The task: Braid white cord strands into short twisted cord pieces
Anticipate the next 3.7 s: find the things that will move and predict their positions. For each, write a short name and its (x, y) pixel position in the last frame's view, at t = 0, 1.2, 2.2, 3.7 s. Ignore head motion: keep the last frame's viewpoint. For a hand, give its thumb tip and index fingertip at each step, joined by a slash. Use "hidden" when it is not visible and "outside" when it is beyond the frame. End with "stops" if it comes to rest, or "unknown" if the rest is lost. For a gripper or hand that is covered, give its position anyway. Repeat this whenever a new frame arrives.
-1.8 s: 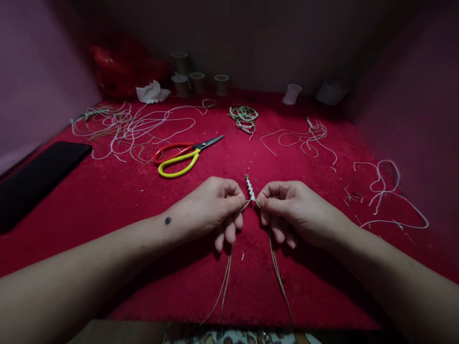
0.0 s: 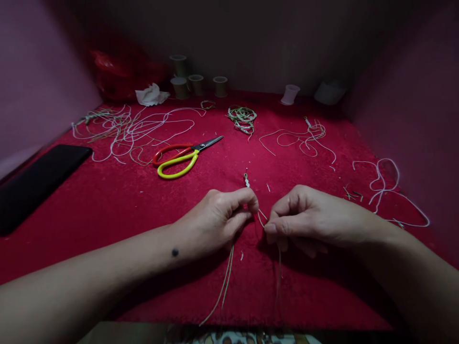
left hand: (251, 215)/(256, 221) (259, 218)/(246, 229) (240, 210)/(244, 202) (245, 233)/(246, 235)
right hand: (265, 233)/(278, 247) (277, 200)/(271, 194) (248, 206)/(260, 207) (247, 203)/(265, 216)

